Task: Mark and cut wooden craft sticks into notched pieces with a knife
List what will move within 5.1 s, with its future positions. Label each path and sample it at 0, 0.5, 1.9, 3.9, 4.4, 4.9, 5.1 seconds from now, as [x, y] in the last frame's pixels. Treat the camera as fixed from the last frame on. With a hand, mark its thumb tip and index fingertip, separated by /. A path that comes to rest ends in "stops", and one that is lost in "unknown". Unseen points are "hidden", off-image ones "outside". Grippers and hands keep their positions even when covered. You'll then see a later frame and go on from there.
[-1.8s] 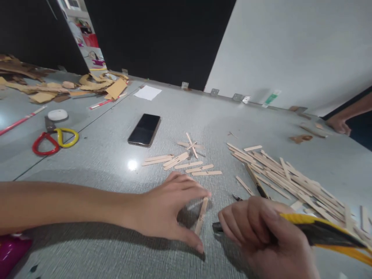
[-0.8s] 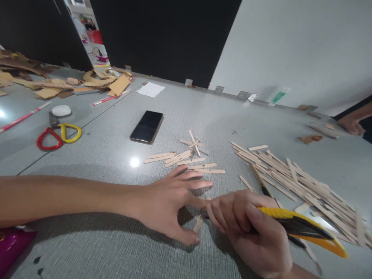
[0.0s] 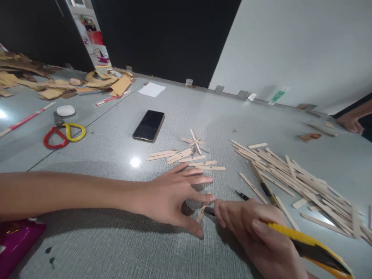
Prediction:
yellow utility knife: [279, 235] [256, 222] [233, 197] hidden hidden [235, 255] [235, 257]
marked wooden craft stick: [201, 213] hidden hidden [196, 223] stops
left hand: [206, 246]/[217, 200] [204, 244]/[208, 213] [203, 242]/[209, 208] [187, 258]/[218, 215] [187, 253]/[217, 215] [191, 254]/[217, 215] [191, 255]/[220, 216]
right hand: [250, 219]/[260, 241] [211, 202]/[233, 225] [195, 196]/[218, 216] unknown

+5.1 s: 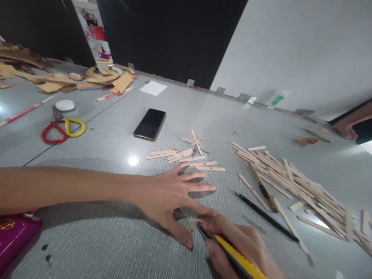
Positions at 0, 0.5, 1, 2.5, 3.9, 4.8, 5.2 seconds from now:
yellow utility knife: [235, 257] [237, 260] [238, 257] [236, 263] [243, 258] [241, 257] [237, 258]
right hand: [211, 237]/[204, 238] [214, 242]/[208, 242] [214, 235]/[209, 237] [207, 249]/[205, 250] [214, 234]/[204, 230] [213, 235]/[202, 231] [212, 235]/[201, 228]

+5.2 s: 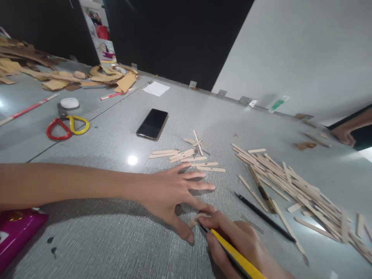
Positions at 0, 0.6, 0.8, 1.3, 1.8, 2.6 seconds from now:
yellow utility knife: [235, 255] [239, 260] [248, 258] [242, 254] [238, 258] [236, 243]
marked wooden craft stick: [196, 219] [197, 219] [196, 215] [196, 217] [197, 217] [192, 189]
left hand: [194, 246]/[216, 213] [193, 244]/[217, 212] [191, 242]/[216, 208] [192, 247]/[217, 209] [191, 241]/[217, 209] [188, 210]/[208, 183]
right hand: [212, 233]/[201, 226] [210, 239]/[206, 243] [217, 234]/[209, 237] [211, 227]/[203, 223] [211, 242]/[205, 237] [238, 223]/[213, 204]

